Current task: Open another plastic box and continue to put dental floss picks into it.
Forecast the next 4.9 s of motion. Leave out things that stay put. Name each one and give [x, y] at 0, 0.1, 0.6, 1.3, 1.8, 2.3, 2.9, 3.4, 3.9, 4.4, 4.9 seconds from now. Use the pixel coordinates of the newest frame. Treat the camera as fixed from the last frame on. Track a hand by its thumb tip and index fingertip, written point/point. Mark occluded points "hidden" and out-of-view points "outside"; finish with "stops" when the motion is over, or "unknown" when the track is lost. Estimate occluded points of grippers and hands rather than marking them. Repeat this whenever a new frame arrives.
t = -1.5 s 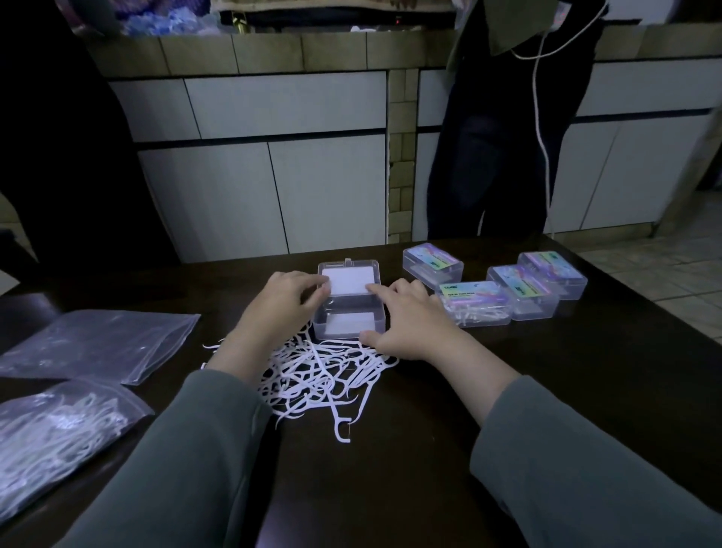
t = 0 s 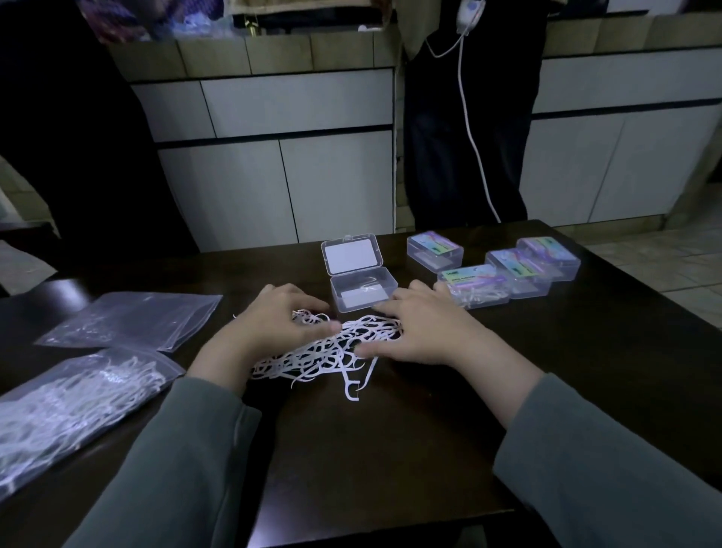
pile of white floss picks: [325, 348] [327, 346] [319, 348] [312, 340] stops
bunch of white floss picks: hidden hidden [371, 325] [377, 306] [377, 278] [363, 265] [357, 295] [359, 296] hidden hidden hidden
bunch of white floss picks: hidden hidden [325, 323] [324, 295] [327, 267] [328, 239] [335, 244] [341, 251] [367, 295] [361, 304] hidden
left hand: [343, 322]/[333, 305] [342, 342]/[338, 305] [336, 325]/[344, 314] [337, 291]/[337, 290] [331, 263]/[334, 262] [328, 239]/[332, 237] [335, 244]/[339, 242] [343, 247]/[346, 244] [379, 287]/[379, 278] [355, 297]/[360, 298] [337, 284]/[334, 276]
right hand: [352, 346]/[369, 301] [360, 364]/[368, 300] [378, 323]/[382, 308] [385, 295]/[384, 285] [382, 271]/[382, 272] [367, 248]/[370, 248] [361, 284]/[370, 276] [365, 291]/[380, 257] [372, 307]/[381, 266] [374, 306]/[382, 266] [357, 297]/[363, 253]

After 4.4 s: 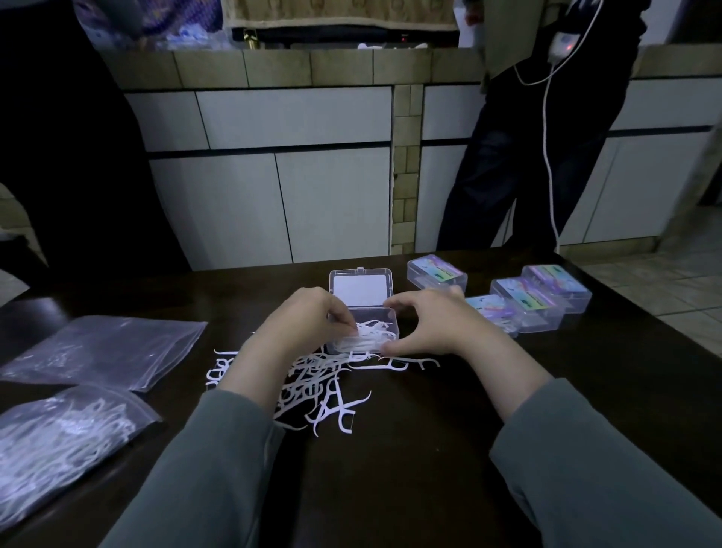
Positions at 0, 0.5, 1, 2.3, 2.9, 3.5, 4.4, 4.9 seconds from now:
pile of white floss picks: [307, 382] [307, 382] [272, 378] [308, 392] [325, 389] stops
bunch of white floss picks: hidden hidden hidden [286, 362] [294, 309] [316, 267] [341, 257] [346, 263]
bunch of white floss picks: hidden hidden hidden [326, 367] [345, 323] [366, 289] [350, 317] hidden
left hand: [353, 328]/[358, 330] [334, 315]/[331, 307] [212, 389]/[257, 336] [293, 381]/[291, 359] [289, 320]/[286, 320] [309, 281]/[310, 288] [338, 271]/[338, 276] [345, 277]/[348, 281]
right hand: [374, 340]/[383, 294] [356, 331]/[363, 281] [268, 363]/[306, 332] [327, 365]/[324, 356] [355, 325]/[353, 326] [388, 284]/[384, 283] [351, 294]/[352, 291] [359, 324]/[375, 288]

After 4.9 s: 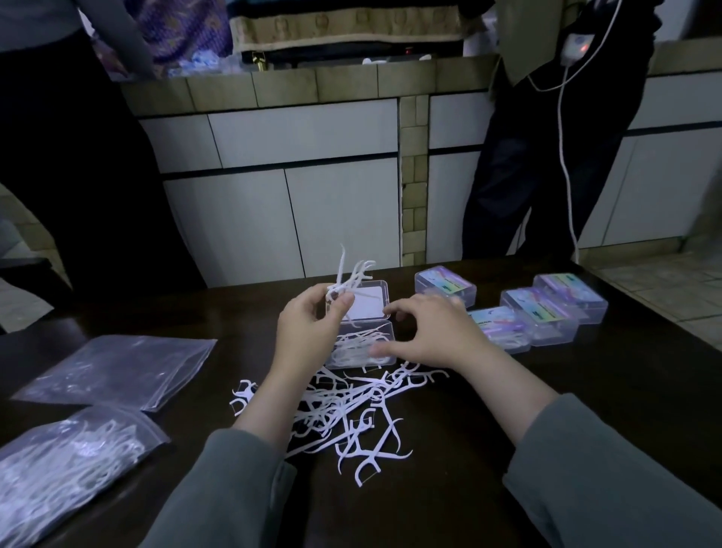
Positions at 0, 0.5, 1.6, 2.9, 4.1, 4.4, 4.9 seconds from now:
bunch of white floss picks: [350, 279] [351, 333] [362, 347] [362, 351] hidden hidden hidden
left hand: [349, 293]/[353, 297] [352, 336]/[349, 313] [358, 342]/[369, 333] [356, 341]/[360, 339] [369, 411]/[361, 373] [387, 399]/[374, 362] [390, 412]/[374, 391]
right hand: [364, 340]/[381, 303] [365, 355]/[378, 309] [367, 357]/[379, 311] [370, 356]/[382, 309] [396, 381]/[392, 366] [394, 380]/[385, 349] [394, 379]/[388, 358]

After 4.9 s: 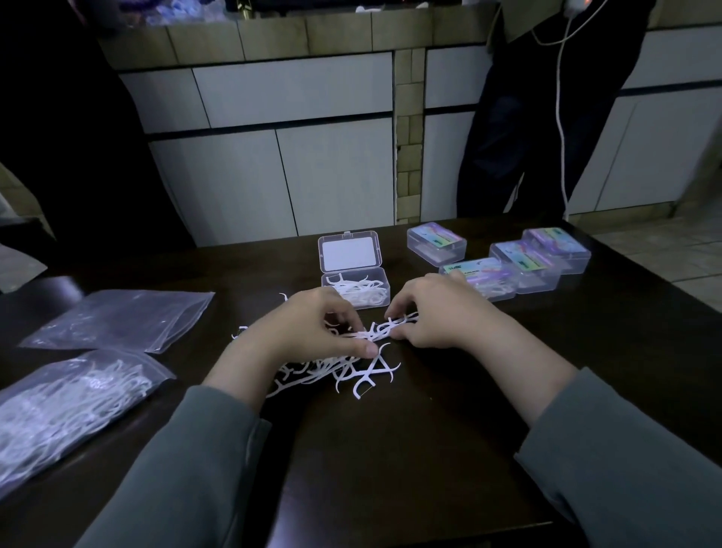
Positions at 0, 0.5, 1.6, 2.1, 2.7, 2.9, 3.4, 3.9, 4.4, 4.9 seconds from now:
pile of white floss picks: [329, 357] [330, 352] [301, 345] stops
bunch of white floss picks: hidden [379, 333] [370, 310] [371, 292] [371, 252] [366, 245] [352, 279] [347, 285] hidden hidden
bunch of white floss picks: hidden [336, 333] [334, 319] [328, 310] [326, 234] [321, 224] [319, 227] [325, 235] [343, 252] [338, 287]
left hand: [380, 348]/[367, 333] [357, 355]/[357, 325] [341, 334]/[335, 307] [339, 322]/[335, 311] [330, 234]/[328, 230] [325, 229]/[322, 225] [323, 231]/[321, 227] [330, 236]/[328, 232] [351, 247]/[349, 242] [348, 279]/[347, 269]
right hand: [385, 323]/[380, 305] [378, 329]/[385, 315] [388, 297]/[382, 288] [394, 283]/[392, 276] [397, 244]/[394, 241] [389, 236]/[388, 231] [374, 261]/[365, 263] [348, 266]/[353, 261] [352, 305]/[360, 259] [357, 308]/[367, 265]

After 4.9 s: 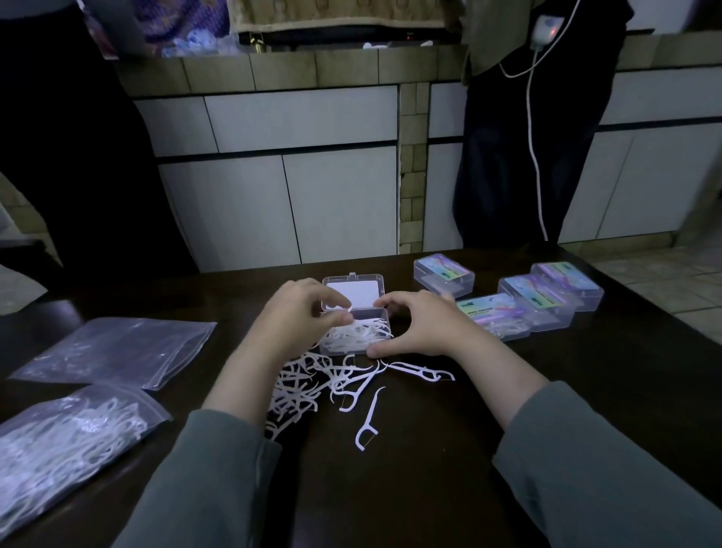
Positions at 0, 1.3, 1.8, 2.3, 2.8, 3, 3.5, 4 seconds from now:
left hand: [355, 314]/[354, 303] [365, 315]/[369, 314] [397, 350]/[396, 342] [338, 327]/[354, 330] [354, 326]/[376, 322] [358, 315]/[368, 308] [335, 341]/[352, 338] [366, 321]/[376, 313]

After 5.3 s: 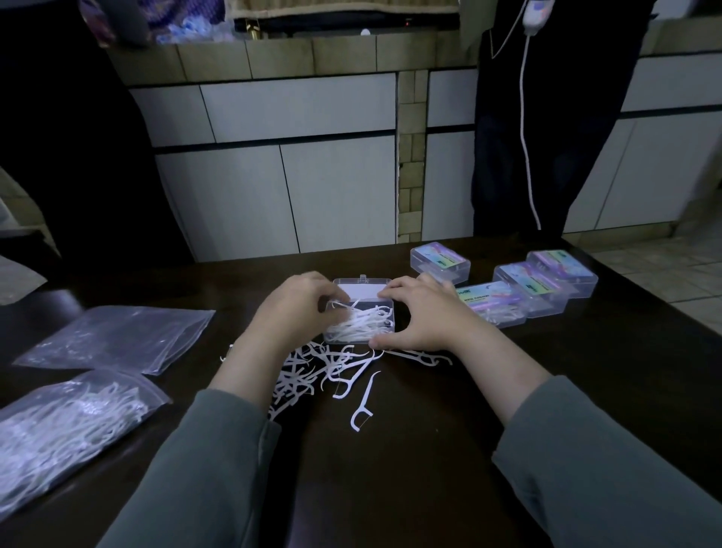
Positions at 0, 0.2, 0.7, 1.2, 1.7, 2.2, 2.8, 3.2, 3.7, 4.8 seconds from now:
bunch of white floss picks: hidden hidden hidden hidden [369, 368] [354, 364] [381, 298] [363, 310] hidden hidden
bunch of white floss picks: hidden hidden hidden hidden [329, 370] [321, 350] [336, 289] [339, 264] [355, 292] [358, 320]
left hand: [348, 309]/[354, 297] [349, 309]/[359, 304] [346, 303]/[350, 301] [342, 402]/[338, 347] [329, 377]/[329, 372] [331, 360]/[325, 358] [321, 293]/[320, 292] [338, 272]/[335, 272] [368, 291]/[364, 285] [370, 311]/[374, 305]
right hand: [365, 336]/[374, 287] [367, 337]/[374, 288] [377, 322]/[387, 293] [369, 359]/[371, 352] [346, 388]/[354, 356] [352, 359]/[361, 348] [396, 288]/[396, 281] [363, 293]/[366, 286] [361, 336]/[377, 282] [367, 341]/[376, 290]

